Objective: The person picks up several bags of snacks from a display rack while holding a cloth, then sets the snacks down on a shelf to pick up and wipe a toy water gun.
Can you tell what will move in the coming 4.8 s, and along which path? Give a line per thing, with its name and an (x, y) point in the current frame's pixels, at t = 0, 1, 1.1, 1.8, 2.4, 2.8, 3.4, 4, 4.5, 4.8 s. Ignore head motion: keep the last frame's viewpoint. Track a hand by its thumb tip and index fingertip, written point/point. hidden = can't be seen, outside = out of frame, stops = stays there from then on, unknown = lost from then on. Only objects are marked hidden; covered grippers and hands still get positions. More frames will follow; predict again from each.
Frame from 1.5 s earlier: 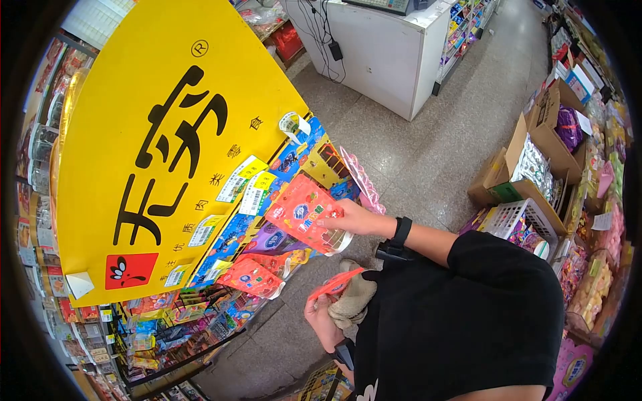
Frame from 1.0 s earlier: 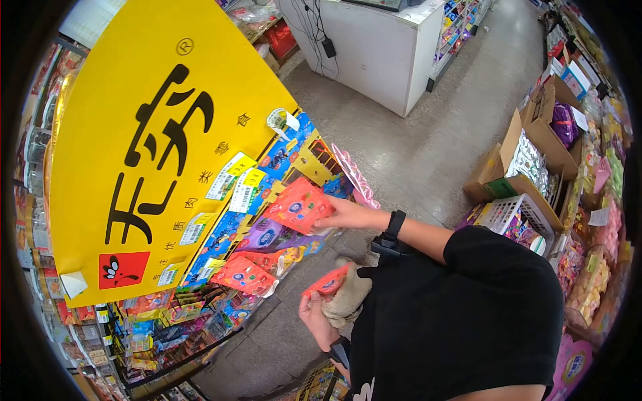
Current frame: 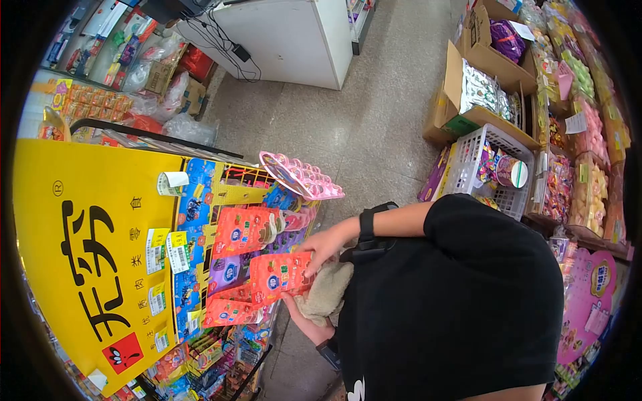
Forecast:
red snack bag: (280, 276) (258, 198) (257, 199) (263, 201) (249, 195) stops
red snack bag: (231, 313) (231, 313) (231, 313) (231, 313) (231, 313) (234, 308) (275, 322) (292, 299) (304, 284) (314, 277)
red snack bag: hidden hidden hidden hidden hidden hidden (230, 298) (230, 298) (231, 301) (224, 312)
beige cloth: (325, 292) (318, 303) (319, 304) (320, 309) (293, 317) (274, 340) (277, 359) (277, 326) (268, 316) (263, 326)
left hand: (295, 296)/(292, 280) (278, 304)/(278, 294) (279, 305)/(279, 294) (279, 312)/(279, 301) (254, 329)/(246, 327) (252, 326)/(247, 322) (275, 347)/(270, 342) (246, 318)/(239, 312) (235, 317)/(236, 313) (228, 331)/(226, 327)
right hand: (310, 278)/(300, 267) (281, 206)/(279, 203) (280, 205)/(278, 203) (283, 211)/(281, 206) (304, 252)/(299, 247) (264, 316)/(250, 302) (287, 328)/(274, 314) (310, 317)/(299, 293) (322, 296)/(316, 277) (332, 285)/(326, 267)

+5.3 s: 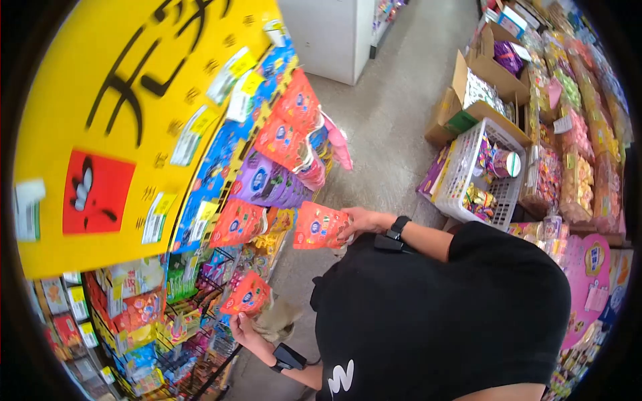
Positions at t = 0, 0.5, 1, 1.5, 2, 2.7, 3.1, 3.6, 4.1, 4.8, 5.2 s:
red snack bag: (322, 227) (315, 244) (330, 229) (310, 234) (273, 244) (266, 240) (262, 237) (266, 239) (262, 239) (264, 230) (259, 238)
red snack bag: (247, 296) (277, 285) (247, 228) (232, 308) (232, 348) (242, 350) (244, 349) (246, 350) (246, 349) (248, 348) (265, 326)
red snack bag: (238, 224) (238, 224) (232, 217) (222, 292) (219, 338) (228, 339) (232, 340) (233, 340) (233, 339) (234, 340) (254, 315)
beige cloth: (277, 319) (282, 312) (254, 273) (257, 320) (259, 359) (268, 363) (271, 364) (271, 364) (271, 364) (273, 362) (279, 348)
left hand: (239, 314)/(240, 313) (261, 293)/(260, 290) (231, 247)/(230, 247) (218, 322)/(219, 323) (227, 362)/(228, 364) (238, 365)/(237, 366) (242, 366)/(241, 367) (243, 365)/(243, 367) (243, 364)/(244, 367) (243, 363)/(244, 364) (254, 339)/(254, 340)
right hand: (340, 237)/(333, 223) (327, 255)/(318, 242) (341, 242)/(335, 229) (324, 246)/(318, 231) (289, 253)/(283, 238) (284, 249)/(281, 237) (281, 244)/(278, 237) (284, 243)/(282, 237) (282, 242)/(282, 238) (289, 240)/(294, 216) (294, 316)/(267, 297)

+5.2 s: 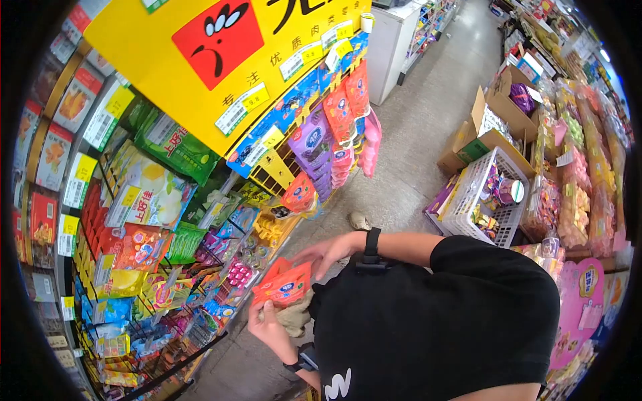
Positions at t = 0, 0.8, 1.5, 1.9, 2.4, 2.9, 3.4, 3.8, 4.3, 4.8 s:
red snack bag: (285, 287) (298, 277) (302, 281) (304, 280) (305, 278) (277, 253) (294, 192) (292, 176) (288, 180) (288, 181)
red snack bag: (278, 271) (298, 207) (301, 196) (298, 190) (303, 194) (295, 188) hidden hidden hidden hidden
beige cloth: (295, 316) (303, 314) (303, 315) (304, 313) (306, 311) (301, 295) (309, 298) (307, 302) stops
left hand: (268, 302)/(267, 303) (281, 295)/(282, 293) (285, 295)/(283, 296) unknown
right hand: (319, 280)/(290, 260) (317, 223)/(305, 221) (320, 205)/(310, 205) (320, 201)/(309, 201) (320, 204)/(310, 206) (326, 277)/(297, 265) (317, 209)/(307, 211) (313, 195)/(307, 200) (311, 195)/(306, 201) (307, 198)/(303, 202)

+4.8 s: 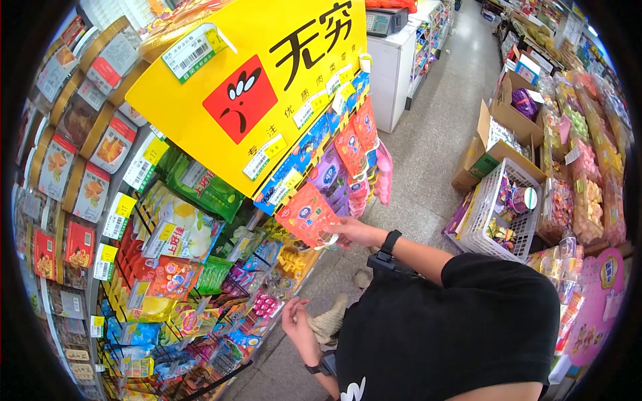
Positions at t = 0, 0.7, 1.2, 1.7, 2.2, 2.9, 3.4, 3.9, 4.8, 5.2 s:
beige cloth: (327, 322) (322, 313) (333, 295) (343, 292) (340, 293) (329, 294) (333, 295) (320, 319) (360, 326) (376, 318)
left hand: (300, 307)/(298, 300) (293, 305)/(297, 299) (322, 301)/(311, 282) (334, 302)/(333, 286) (336, 303)/(333, 283) (319, 303)/(320, 290) (318, 307)/(321, 298) (304, 329)/(307, 320) (351, 328)/(360, 314) (357, 330)/(365, 318)
right hand: (327, 229)/(324, 233) (348, 279)/(341, 277) (340, 291)/(330, 284) (354, 303)/(333, 287) (344, 297)/(334, 288) (344, 296)/(335, 288) (340, 295)/(331, 288) (343, 318)/(324, 307) (375, 321)/(355, 318) (382, 295)/(374, 292)

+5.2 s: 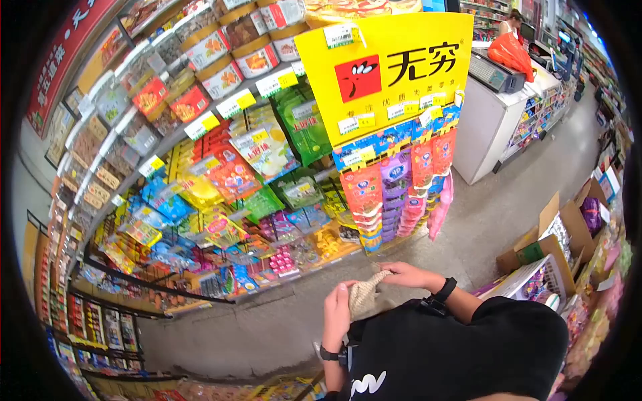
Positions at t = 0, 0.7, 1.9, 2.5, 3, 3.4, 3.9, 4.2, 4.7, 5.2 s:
beige cloth: (365, 295) (394, 313) (413, 330) (363, 335) (339, 332) (329, 323) (314, 317) (340, 326) (335, 332) (332, 326)
left hand: (345, 286)/(357, 285) (391, 322)/(378, 314) (411, 328)/(410, 326) (358, 335)/(361, 334) (328, 334)/(322, 313) (327, 325)/(317, 303) (307, 318)/(297, 304) (331, 330)/(335, 318) (325, 330)/(330, 327) (325, 329)/(324, 321)
right hand: (381, 283)/(377, 279) (400, 298)/(391, 306) (409, 313)/(398, 316) (364, 340)/(354, 335) (347, 319)/(337, 319) (332, 307)/(327, 309) (321, 307)/(308, 317) (337, 310)/(329, 319) (331, 325)/(328, 327) (330, 325)/(331, 322)

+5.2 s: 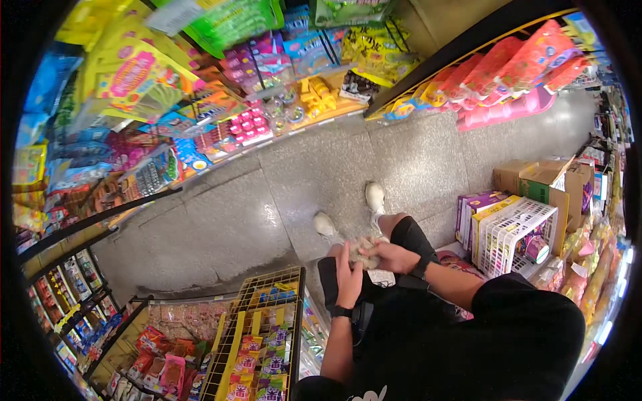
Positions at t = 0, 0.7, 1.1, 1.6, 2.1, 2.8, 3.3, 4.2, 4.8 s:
beige cloth: (365, 253) (335, 159) (348, 118) (339, 108) (313, 128) (302, 143) (302, 141) (303, 145) (307, 138)
left hand: (358, 261)/(352, 244) (331, 167)/(321, 154) (312, 140)/(310, 124) (310, 133)/(309, 123) (308, 131)/(308, 119) (317, 126)/(314, 117) (316, 112)/(315, 106) (321, 110)/(318, 104) (319, 98)/(319, 89)
right hand: (362, 250)/(357, 242) (336, 153)/(335, 150) (352, 113)/(347, 113) (345, 100)/(337, 99) (315, 120)/(312, 119) (302, 137)/(301, 135) (300, 137)/(301, 135) (301, 145)/(301, 138) (303, 147)/(308, 137)

